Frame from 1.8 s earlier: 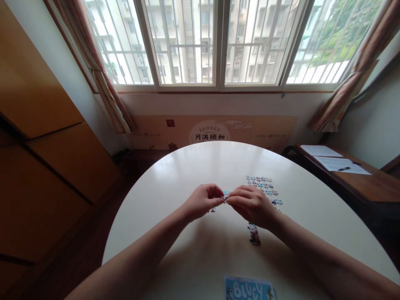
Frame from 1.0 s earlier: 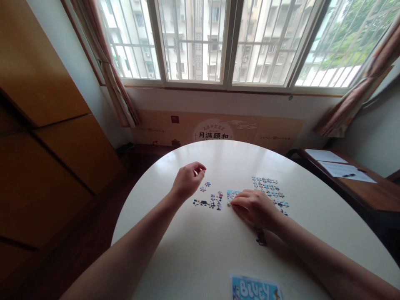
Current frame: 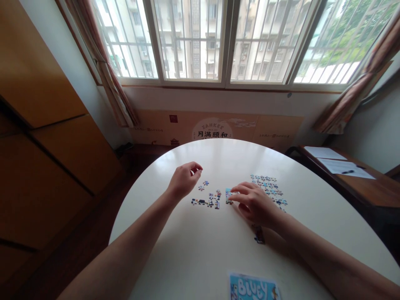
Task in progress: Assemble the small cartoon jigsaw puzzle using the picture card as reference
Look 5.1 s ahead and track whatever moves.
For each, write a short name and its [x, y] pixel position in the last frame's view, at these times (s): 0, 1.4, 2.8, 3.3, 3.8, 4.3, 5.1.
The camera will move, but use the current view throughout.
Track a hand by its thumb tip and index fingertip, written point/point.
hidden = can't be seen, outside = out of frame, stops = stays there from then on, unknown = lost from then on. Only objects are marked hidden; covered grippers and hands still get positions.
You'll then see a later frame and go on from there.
dark patterned jigsaw piece: [210, 204] [210, 204] [210, 204] [210, 204] [211, 203] [208, 215] [230, 193]
left hand: [200, 171]/[202, 173] [200, 171]/[202, 171] [206, 188]/[211, 190] [204, 197]/[207, 199] [208, 205]/[212, 206] [204, 216]/[207, 216] [233, 192]/[226, 189]
right hand: [241, 203]/[229, 203] [241, 200]/[231, 205] [245, 194]/[239, 201] [244, 195]/[239, 202] [244, 196]/[238, 203] [243, 195]/[238, 201] [250, 193]/[242, 193]

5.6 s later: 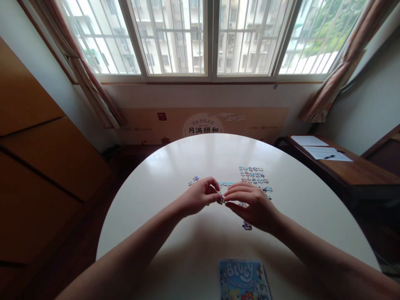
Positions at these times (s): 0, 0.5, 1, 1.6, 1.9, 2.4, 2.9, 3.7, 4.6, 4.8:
left hand: [226, 198]/[218, 193] [212, 187]/[216, 187] [210, 194]/[217, 196] [207, 196]/[219, 196] [207, 197]/[219, 198] [210, 198]/[219, 199] [208, 197]/[220, 198] [210, 198]/[224, 200] [187, 178]/[196, 180] [183, 176]/[190, 178]
right hand: [226, 204]/[222, 205] [229, 201]/[226, 204] [228, 202]/[225, 207] [224, 202]/[223, 206] [221, 200]/[220, 204] [222, 201]/[219, 205] [227, 199]/[220, 201] [240, 195]/[231, 198] [245, 193]/[235, 200] [244, 192]/[236, 200]

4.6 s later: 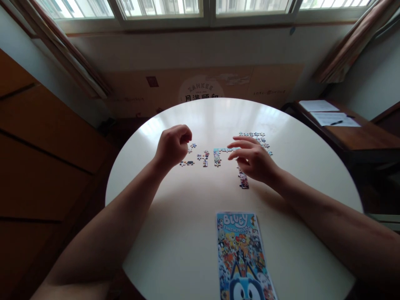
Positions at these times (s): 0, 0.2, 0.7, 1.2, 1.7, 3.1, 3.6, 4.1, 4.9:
jigsaw piece with red patch: [206, 153] [206, 153] [206, 153] [206, 153] [201, 148] [217, 165] [216, 166] stops
left hand: [180, 143]/[189, 145] [175, 141]/[183, 143] [183, 141]/[190, 145] [196, 150]/[204, 150] [197, 148]/[202, 148] [213, 166]/[217, 167] [211, 163]/[214, 165] [209, 165]/[217, 168] [211, 172]/[213, 172]
right hand: [241, 157]/[231, 164] [241, 156]/[232, 164] [242, 154]/[233, 162] [240, 155]/[232, 164] [236, 155]/[229, 163] [223, 165]/[219, 169] [221, 167]/[219, 170] [221, 170]/[216, 172] [222, 169]/[215, 171]

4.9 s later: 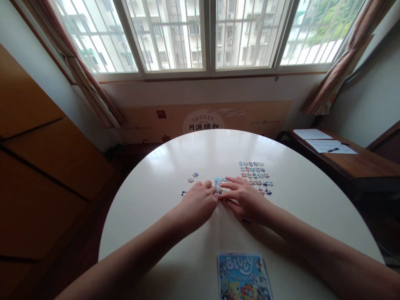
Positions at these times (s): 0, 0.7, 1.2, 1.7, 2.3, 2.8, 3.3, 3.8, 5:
left hand: [214, 203]/[217, 203] [206, 196]/[217, 200] [209, 198]/[217, 201] [206, 195]/[218, 200] [207, 195]/[224, 200] [207, 193]/[223, 198] [192, 175]/[201, 179] [182, 167]/[186, 173] [201, 189]/[203, 189]
right hand: [225, 200]/[219, 202] [226, 201]/[219, 202] [226, 200]/[219, 201] [233, 198]/[223, 200] [230, 202]/[221, 202] [231, 202]/[223, 202] [244, 192]/[232, 197] [252, 181]/[246, 192] [245, 188]/[242, 199]

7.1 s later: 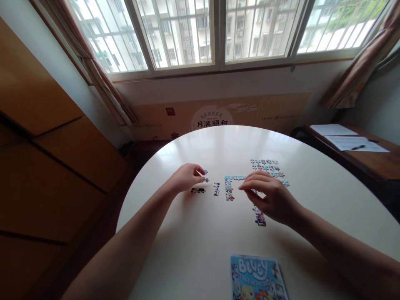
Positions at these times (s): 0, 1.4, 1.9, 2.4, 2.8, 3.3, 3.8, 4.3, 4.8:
left hand: [205, 180]/[205, 177] [207, 169]/[207, 167] [205, 167]/[203, 156] [204, 165]/[204, 156] [197, 159]/[200, 155] [191, 163]/[196, 166] [190, 163]/[196, 167] [192, 166]/[198, 169] [191, 165]/[196, 166]
right hand: [247, 190]/[240, 192] [251, 184]/[245, 188] [256, 178]/[250, 183] [257, 178]/[250, 184] [260, 179]/[252, 186] [259, 184]/[250, 194] [261, 187]/[260, 204] [260, 188]/[262, 205] [263, 191]/[264, 206]

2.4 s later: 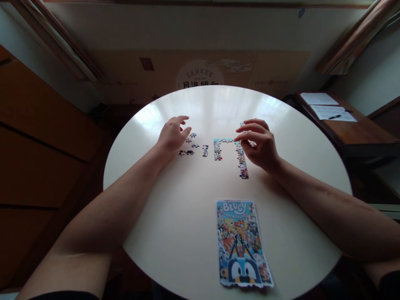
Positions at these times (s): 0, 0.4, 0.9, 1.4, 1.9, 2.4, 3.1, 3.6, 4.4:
left hand: [189, 128]/[189, 119] [181, 120]/[184, 117] [174, 125]/[181, 128] [173, 125]/[180, 129] [175, 128]/[182, 131] [174, 127]/[180, 129] [183, 138]/[185, 140] [185, 141]/[185, 143] [184, 142]/[184, 144]
right hand: [243, 140]/[236, 145] [246, 140]/[238, 146] [245, 142]/[236, 151] [247, 144]/[244, 159] [246, 146]/[246, 161] [248, 149]/[248, 161] [246, 149]/[247, 162] [249, 153]/[247, 163] [247, 152]/[244, 163]

